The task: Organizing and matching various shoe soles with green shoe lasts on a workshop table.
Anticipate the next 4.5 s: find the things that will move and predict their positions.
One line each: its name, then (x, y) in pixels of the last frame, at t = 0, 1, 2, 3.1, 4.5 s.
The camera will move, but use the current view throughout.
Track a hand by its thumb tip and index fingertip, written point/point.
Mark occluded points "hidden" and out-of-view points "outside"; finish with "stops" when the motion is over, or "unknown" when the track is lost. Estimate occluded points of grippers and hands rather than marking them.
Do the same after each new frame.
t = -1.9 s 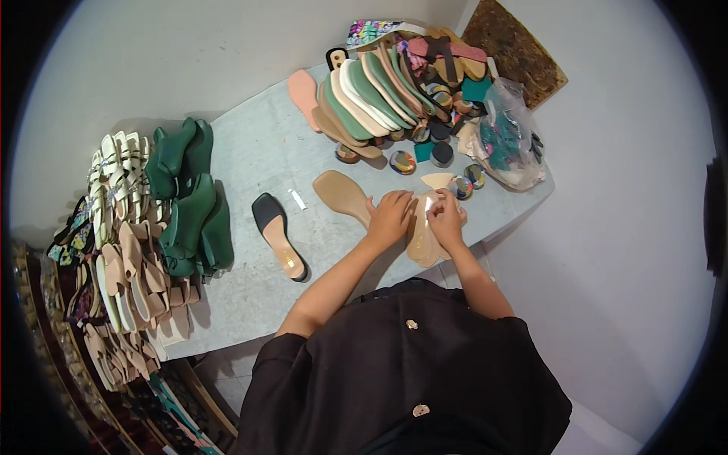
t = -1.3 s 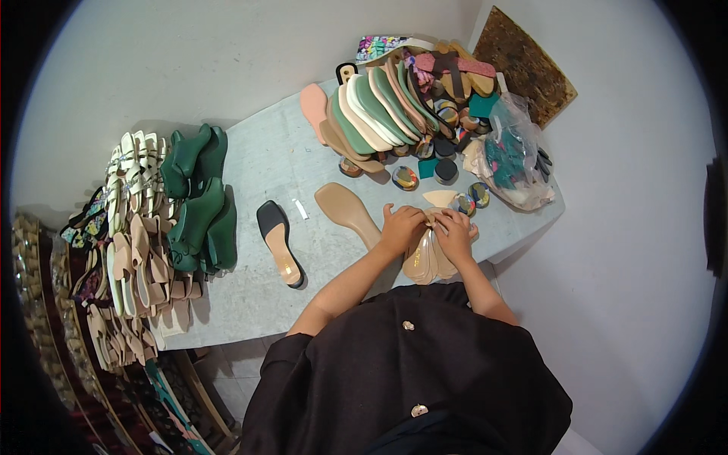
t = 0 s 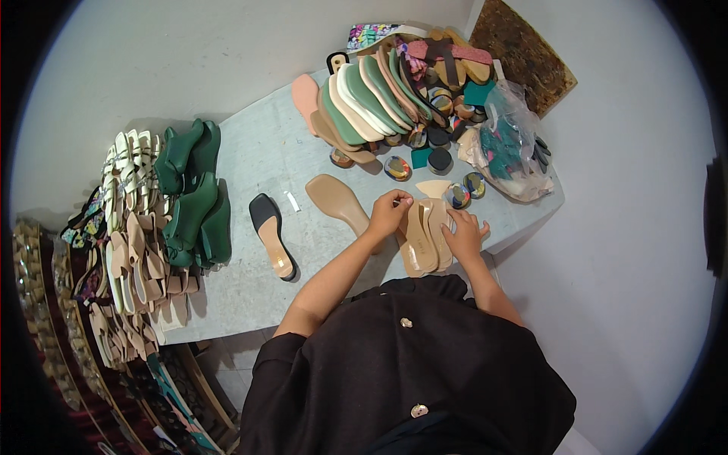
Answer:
beige insole liner with gold logo: (414, 241) (418, 247) (359, 217) (351, 224) (350, 230)
left hand: (411, 203)/(410, 200) (426, 233)/(433, 202) (334, 195)/(334, 193) (338, 210)/(333, 213) (369, 236)/(360, 213)
right hand: (443, 228)/(448, 214) (449, 227)/(451, 225) (386, 230)/(391, 231) (382, 243)/(391, 243) (384, 243)/(375, 227)

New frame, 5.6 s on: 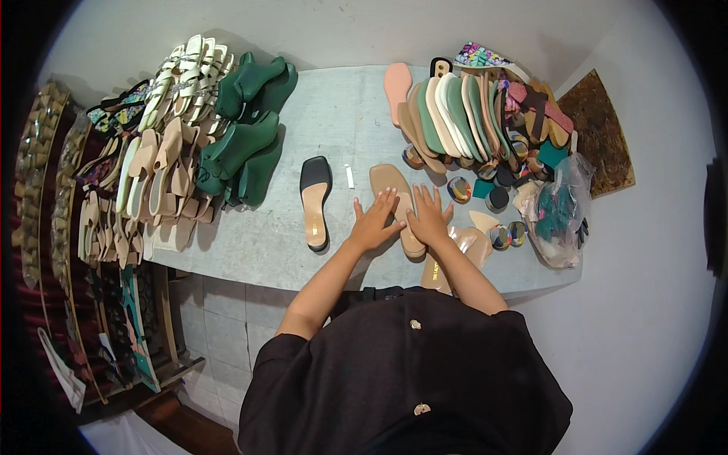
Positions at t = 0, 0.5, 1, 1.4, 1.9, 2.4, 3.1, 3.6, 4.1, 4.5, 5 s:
sage green sole: (428, 122) (428, 122) (428, 122) (428, 122) (428, 122) (437, 117) (358, 201) (354, 210) (355, 216) stops
beige insole liner with gold logo: hidden hidden hidden (433, 256) (433, 256) (433, 256) (433, 256) (433, 256) (433, 260) (390, 241) (347, 240)
left hand: (406, 230)/(393, 192) (334, 227)/(320, 206) (333, 218)/(316, 203) (369, 212)/(358, 191) (397, 198)/(391, 176) (417, 147)/(416, 144) (377, 235)/(346, 212) (383, 241)/(378, 232) (438, 234)/(439, 232) (368, 239)/(368, 235) (325, 226)/(327, 214)
right hand: (408, 216)/(414, 190) (392, 242)/(396, 215) (389, 234)/(397, 210) (443, 199)/(448, 183) (455, 145)/(462, 131) (439, 146)/(444, 135) (469, 237)/(474, 224) (454, 244)/(459, 232) (453, 243)/(456, 238) (453, 241)/(456, 237) (408, 240)/(416, 216)

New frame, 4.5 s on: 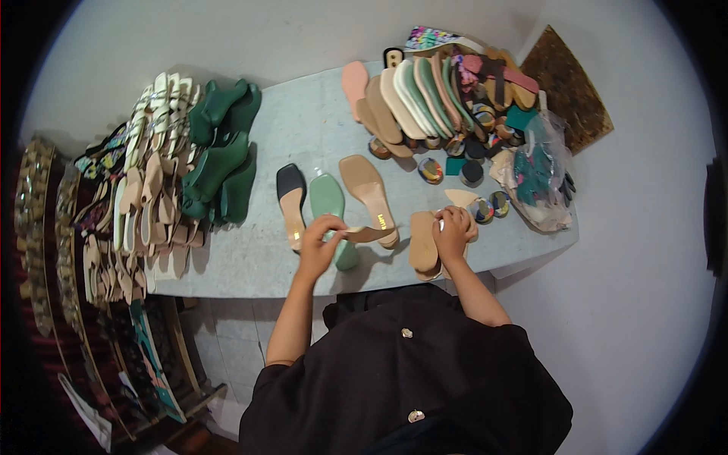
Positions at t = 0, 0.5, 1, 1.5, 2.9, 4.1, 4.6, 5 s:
sage green sole: (330, 209) (330, 209) (330, 209) (330, 209) (330, 209) (306, 198) (305, 205) (300, 207)
beige insole liner with gold logo: (369, 234) (323, 241) (345, 230) (348, 236) (352, 250) (309, 211) (303, 222) (295, 220)
left hand: (342, 234)/(341, 230) (298, 228)/(298, 217) (326, 206)/(322, 191) (334, 209)/(330, 196) (356, 234)/(354, 210) (281, 225)/(279, 214) (291, 225)/(292, 215) (301, 226)/(281, 208)
right hand: (436, 224)/(438, 219) (384, 229)/(388, 205) (355, 245)/(362, 244) (358, 249)/(364, 248) (361, 261)/(369, 229) (310, 219)/(320, 204) (305, 229)/(315, 224) (318, 230)/(326, 211)

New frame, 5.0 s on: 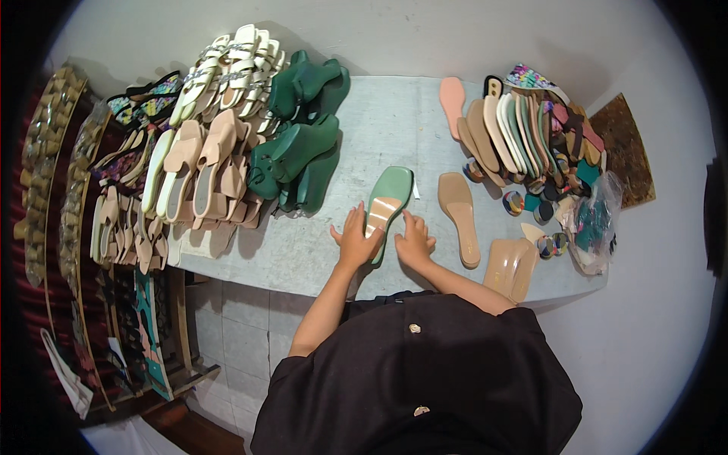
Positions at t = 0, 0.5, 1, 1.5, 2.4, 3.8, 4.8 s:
tan square-toe sole: (460, 213) (460, 213) (455, 204) (442, 187) (445, 187) (441, 192) (441, 192)
beige insole liner with gold logo: (465, 234) (465, 234) (461, 214) (443, 193) (447, 209) (442, 212) (442, 212)
tan square-toe sole: (474, 152) (474, 152) (473, 150) (475, 154) (474, 243) (483, 249) (483, 249)
left hand: (382, 229)/(361, 205) (451, 243)/(459, 215) (465, 266)/(475, 245) (443, 246)/(455, 223) (458, 267)/(450, 249) (477, 272)/(482, 245) (490, 264)/(490, 252)
right hand: (396, 236)/(406, 217) (493, 226)/(500, 215) (491, 182)/(495, 173) (488, 194)/(492, 180) (453, 294)/(452, 293) (488, 268)/(499, 260) (535, 261)/(535, 261)

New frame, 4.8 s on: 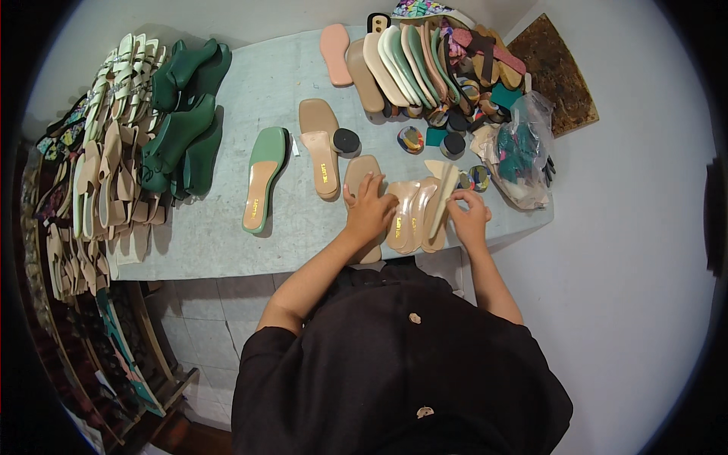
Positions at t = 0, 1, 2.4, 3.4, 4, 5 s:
tan square-toe sole: (363, 188) (363, 188) (363, 188) (363, 188) (363, 188) (306, 161)
beige insole liner with gold logo: (441, 204) (364, 220) (365, 226) (364, 226) (365, 228) (301, 187)
left hand: (395, 212)/(394, 199) (365, 225)/(358, 221) (360, 233)/(352, 232) (357, 230)/(348, 210) (359, 229)/(362, 203) (323, 221)/(278, 176)
right hand: (447, 201)/(449, 202) (368, 233)/(376, 230) (369, 234)/(377, 234) (373, 233)/(380, 213) (370, 229)/(371, 181) (320, 154)/(334, 137)

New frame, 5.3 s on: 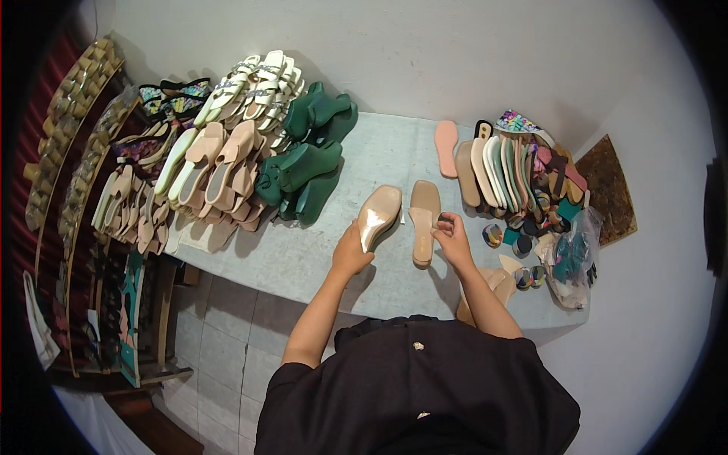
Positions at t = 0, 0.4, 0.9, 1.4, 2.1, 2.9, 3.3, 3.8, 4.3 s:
round black-topped heel block: (446, 223) (446, 223) (446, 223) (446, 223) (458, 227) stops
plain black sole: hidden hidden hidden hidden hidden (529, 171) (526, 175) (519, 177) (443, 268)
left hand: (370, 255)/(355, 219) (372, 259)/(356, 224) (421, 259)/(409, 226) (425, 246)/(402, 220) (429, 249)/(415, 226) (435, 226)/(414, 211) (452, 223)/(440, 210) (474, 235)/(468, 224) (444, 287)/(442, 282)
right hand: (431, 232)/(443, 216) (449, 249)/(458, 236) (480, 254)/(487, 244) (510, 227)/(513, 220) (450, 241)/(459, 221) (513, 194)/(532, 184) (523, 205)/(532, 197) (522, 235)/(518, 223) (462, 319)/(467, 287)

